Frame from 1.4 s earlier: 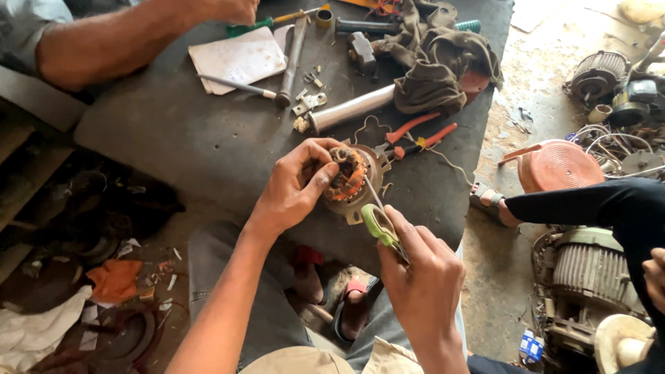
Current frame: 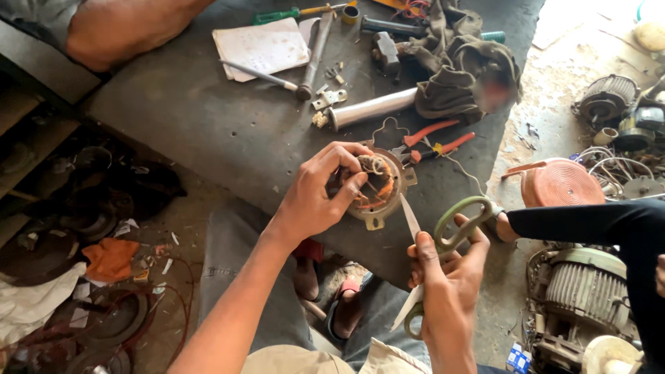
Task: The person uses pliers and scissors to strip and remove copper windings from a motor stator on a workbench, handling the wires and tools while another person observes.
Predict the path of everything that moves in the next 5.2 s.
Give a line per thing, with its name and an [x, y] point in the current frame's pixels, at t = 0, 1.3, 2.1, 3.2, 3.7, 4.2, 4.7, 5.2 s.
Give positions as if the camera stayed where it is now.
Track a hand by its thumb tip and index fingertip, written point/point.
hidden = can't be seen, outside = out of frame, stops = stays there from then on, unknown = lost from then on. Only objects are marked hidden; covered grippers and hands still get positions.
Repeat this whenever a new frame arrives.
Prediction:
green-handled scissors: [429, 265] [427, 250] [426, 239] [415, 272] [417, 286] [412, 282] [406, 279] [401, 285]
left hand: [363, 176]/[354, 171] [356, 183]/[349, 177] [362, 185]/[354, 181] [386, 363]/[401, 312] [400, 351]/[392, 322] [381, 309]/[392, 261] [389, 274]/[409, 269] [408, 251]/[400, 224]
right hand: [420, 236]/[454, 219] [411, 226]/[419, 205] [409, 234]/[409, 198] [423, 233]/[447, 210] [439, 255]/[456, 234] [438, 277]/[447, 263] [414, 314]/[432, 294] [418, 318]/[394, 310]

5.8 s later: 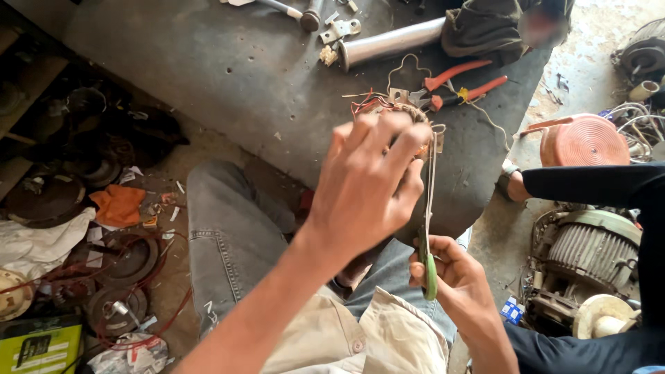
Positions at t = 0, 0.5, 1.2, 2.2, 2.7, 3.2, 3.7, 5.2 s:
green-handled scissors: [428, 216] [427, 208] [428, 205] [477, 201] [465, 132] stops
left hand: [417, 169]/[422, 135] [413, 163]/[413, 144] [419, 149]/[417, 138] [411, 151]/[411, 141] [417, 169]/[417, 156] [401, 178]/[414, 142] [407, 171]/[404, 147] [379, 173]/[409, 100]
right hand: [415, 269]/[415, 246] [401, 257]/[424, 238] [410, 256]/[424, 238] [443, 247]/[457, 224] [454, 171]/[469, 128] [427, 171]/[430, 152] [421, 164]/[426, 155] [407, 163]/[438, 167]

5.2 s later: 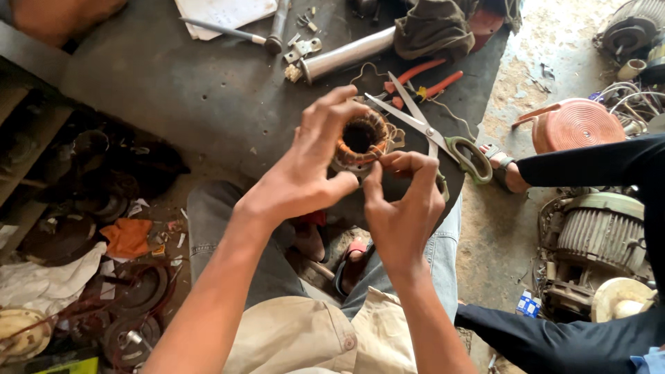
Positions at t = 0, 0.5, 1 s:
left hand: [349, 177]/[363, 107] [354, 185]/[363, 112] [362, 183]/[355, 102]
right hand: [375, 164]/[401, 165] [378, 158]/[407, 158] [405, 185]/[431, 182]

